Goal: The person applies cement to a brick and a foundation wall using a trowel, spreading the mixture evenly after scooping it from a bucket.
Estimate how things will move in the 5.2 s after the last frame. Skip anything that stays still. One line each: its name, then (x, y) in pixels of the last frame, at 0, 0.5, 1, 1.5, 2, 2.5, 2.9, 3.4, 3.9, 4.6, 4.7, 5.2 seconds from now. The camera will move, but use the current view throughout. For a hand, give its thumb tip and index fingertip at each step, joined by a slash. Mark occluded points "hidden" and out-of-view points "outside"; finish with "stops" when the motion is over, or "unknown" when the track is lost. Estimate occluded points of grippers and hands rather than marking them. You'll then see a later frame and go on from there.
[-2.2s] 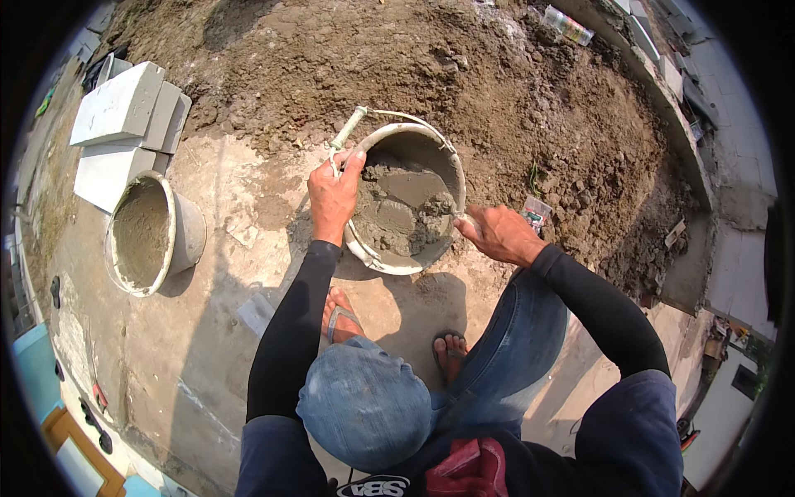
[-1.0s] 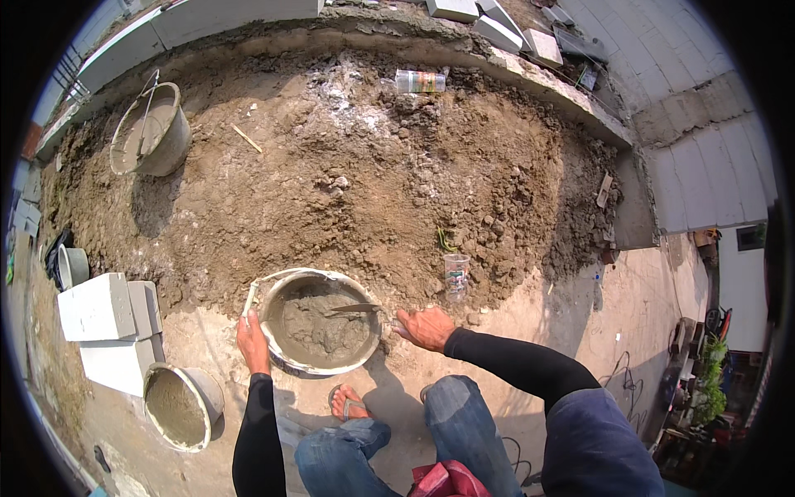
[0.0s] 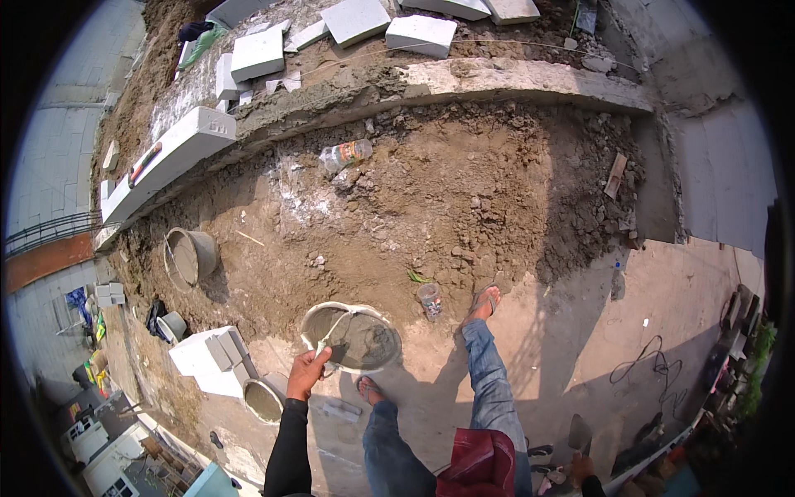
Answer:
white mortar bucket with handle: (350, 337) (399, 191) (397, 188) (422, 179) (420, 170) (408, 189) (412, 185) (411, 187) (414, 176) (419, 189) stops
pointed metal trowel: (579, 436) (608, 343) (503, 274) (455, 192) (448, 226) (459, 159) (414, 52) (464, 111) (466, 183) (450, 220) (453, 196) (450, 61)
left hand: (328, 349)/(327, 364) (417, 235)/(410, 241) (353, 178)/(341, 175) (385, 183)/(386, 207) (384, 171)/(386, 193) (352, 185)/(359, 210) (354, 184)/(360, 209) (354, 187)/(359, 212) (370, 175)/(372, 196) (357, 192)/(368, 196) stops
right hand: (566, 464)/(572, 461) (608, 382)/(608, 393) (515, 322)/(522, 329) (485, 218)/(497, 213) (447, 230)/(463, 237) (485, 166)/(503, 180) (444, 58)/(455, 56) (487, 135)/(494, 134) (499, 205)/(508, 199) (466, 229)/(475, 238) (478, 210)/(489, 221) (479, 77)/(485, 72)

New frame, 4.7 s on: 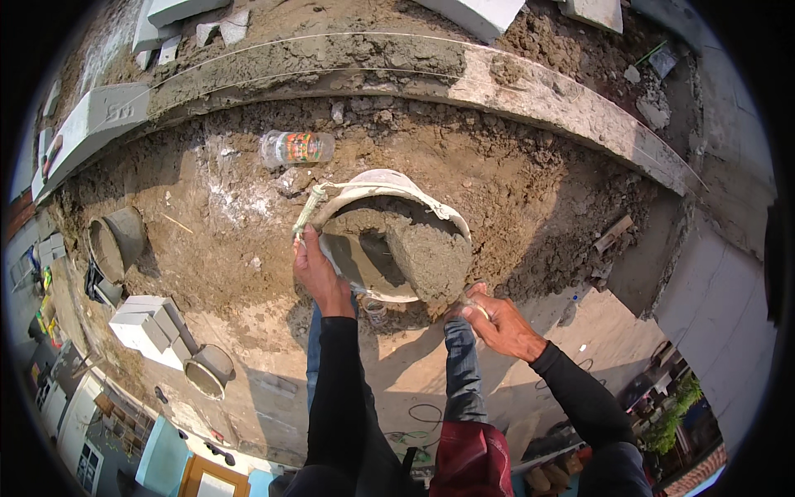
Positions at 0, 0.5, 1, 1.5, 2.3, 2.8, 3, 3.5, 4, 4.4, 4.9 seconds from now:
white mortar bucket with handle: (389, 236) (395, 236) (389, 238) (415, 240) (416, 239) (391, 238) (402, 240) (401, 240) (403, 239) (399, 239) (392, 239)
pointed metal trowel: (441, 271) (504, 59) (505, 117) (482, 228) (413, 272) (466, 260) (545, 133) (552, 103) (515, 117) (424, 82) (491, 153)
left hand: (307, 227)/(320, 228) (309, 222)/(325, 222) (305, 228)/(317, 225) (339, 227)/(349, 226) (346, 245)/(351, 235) (317, 239)/(325, 232) (312, 234)/(327, 229) (317, 233)/(326, 229) (321, 236)/(330, 229) (319, 239)/(325, 227) (326, 233)/(319, 226)
right hand: (468, 310)/(474, 316) (537, 104)/(548, 99) (510, 170)/(506, 184) (518, 280)/(528, 273) (418, 282)/(428, 278) (494, 284)/(501, 296) (569, 172)/(575, 190) (587, 149)/(596, 142) (521, 165)/(516, 179) (454, 125)/(456, 143) (518, 201)/(527, 204)

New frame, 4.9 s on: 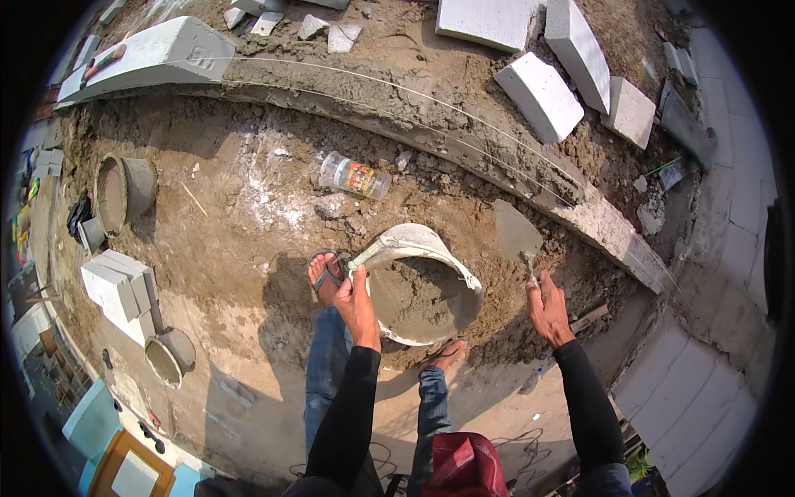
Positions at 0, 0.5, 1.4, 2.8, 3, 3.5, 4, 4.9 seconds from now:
white mortar bucket with handle: (417, 288) (417, 286) (439, 291) (432, 286) (423, 286) stops
pointed metal trowel: (518, 236) (496, 149) (451, 276) (530, 151) (530, 157) (524, 208) (535, 181) (484, 168)
left hand: (361, 268)/(351, 258) (351, 262)/(360, 263) (393, 273)/(395, 270) (360, 254)/(359, 254) (354, 256)/(358, 260) stops
right hand: (530, 280)/(535, 282) (504, 188)/(512, 200) (467, 320)/(475, 304) (540, 189)/(551, 185) (536, 197)/(545, 189) (525, 242)/(508, 250) (535, 216)/(519, 223) (481, 197)/(478, 210)

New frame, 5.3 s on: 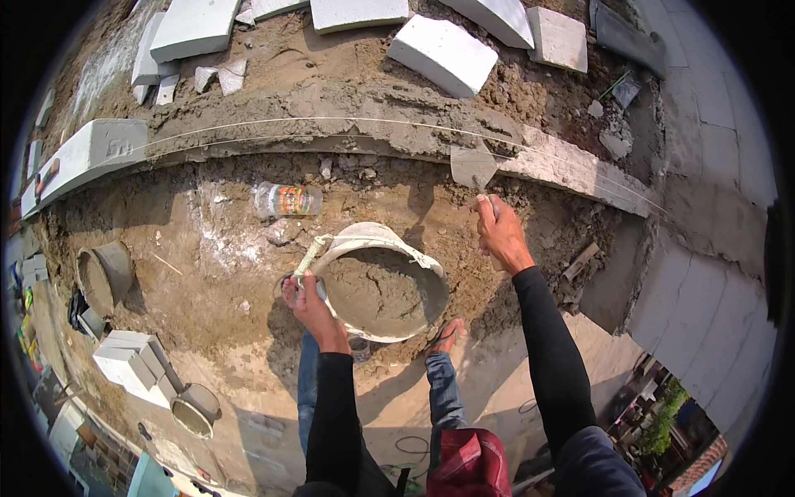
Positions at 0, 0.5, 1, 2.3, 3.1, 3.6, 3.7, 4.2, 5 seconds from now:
white mortar bucket with handle: (379, 285) (377, 286) (377, 289) (361, 290) (369, 280) (376, 269) stops
pointed metal trowel: (473, 168) (385, 142) (434, 150) (453, 358) (402, 314) (401, 296) (405, 293) (392, 341) (368, 423)
left hand: (300, 275)/(311, 272) (306, 275)/(308, 272) (308, 280)/(309, 277) (296, 293)/(303, 301) (365, 227)/(343, 208) (298, 440)/(285, 435) (320, 475)/(322, 478) (378, 480)/(394, 468) outside/(270, 491)
right hand: (479, 199)/(480, 216) (395, 172)/(386, 189) (450, 191)/(455, 209) (441, 379)/(452, 369) (397, 365)/(404, 353) (400, 353)/(410, 331) (420, 355)/(429, 330) (571, 360)/(578, 351) (399, 450)/(414, 439)

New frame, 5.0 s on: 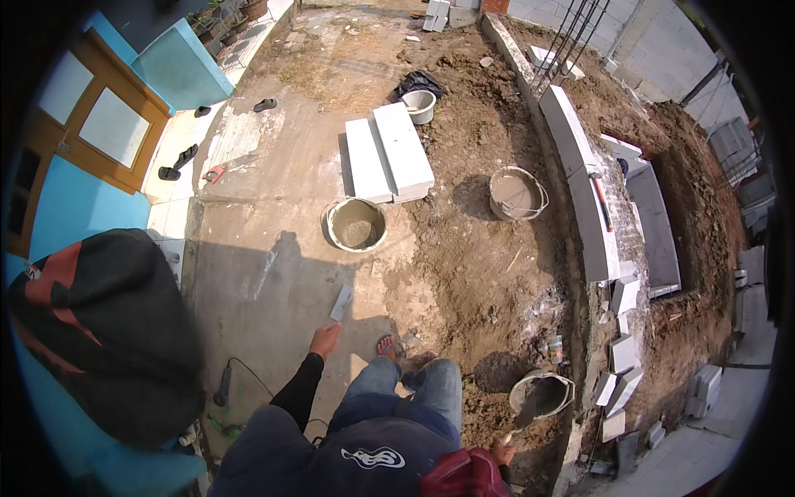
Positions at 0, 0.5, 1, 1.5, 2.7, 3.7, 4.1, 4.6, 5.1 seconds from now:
pointed metal trowel: (523, 417) (541, 281) (522, 171) (508, 171) (457, 139) (430, 197) (461, 190) (530, 200) (518, 194)
white lightweight concrete brick: (404, 149) (404, 149) (404, 149) (404, 149) (426, 151) (394, 166) (414, 133) (419, 124) (414, 121)
left hand: (349, 324)/(348, 323) (398, 248)/(390, 232) (416, 245)/(406, 239) (404, 224)/(409, 240) (410, 179)/(417, 188) (372, 166)/(351, 171) (407, 119)/(390, 93) (435, 101)/(419, 74) (436, 97)/(419, 70)
right hand: (500, 437)/(506, 441) (525, 316)/(522, 320) (501, 209)/(504, 214) (493, 197)/(501, 205) (442, 162)/(453, 165) (396, 196)/(401, 206) (441, 197)/(441, 207) (524, 207)/(524, 218) (516, 199)/(509, 209)

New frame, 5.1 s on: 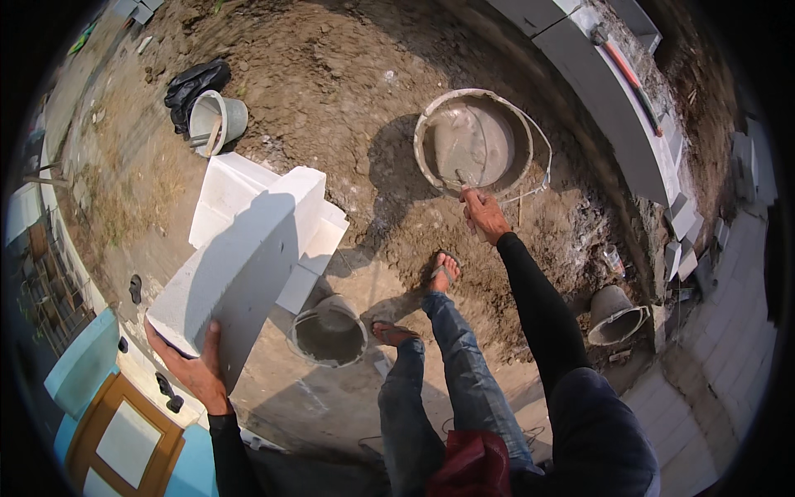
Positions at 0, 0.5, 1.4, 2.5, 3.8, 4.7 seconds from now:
pointed metal trowel: (457, 168) (364, 171) (306, 287) (285, 231) (258, 325) (258, 292)
white lightweight concrete brick: (238, 271) (226, 277) (208, 292) (219, 292) (160, 327) (183, 307)
left hand: (213, 320)/(149, 313) (232, 318)/(157, 305) (232, 334)/(160, 314) (239, 343)/(171, 323) (235, 306)/(146, 295) (243, 332)/(157, 322)
right hand: (464, 188)/(464, 206) (396, 229)/(405, 236) (339, 321)/(335, 300) (305, 223)/(331, 237) (330, 359)/(346, 321) (307, 335)/(286, 309)

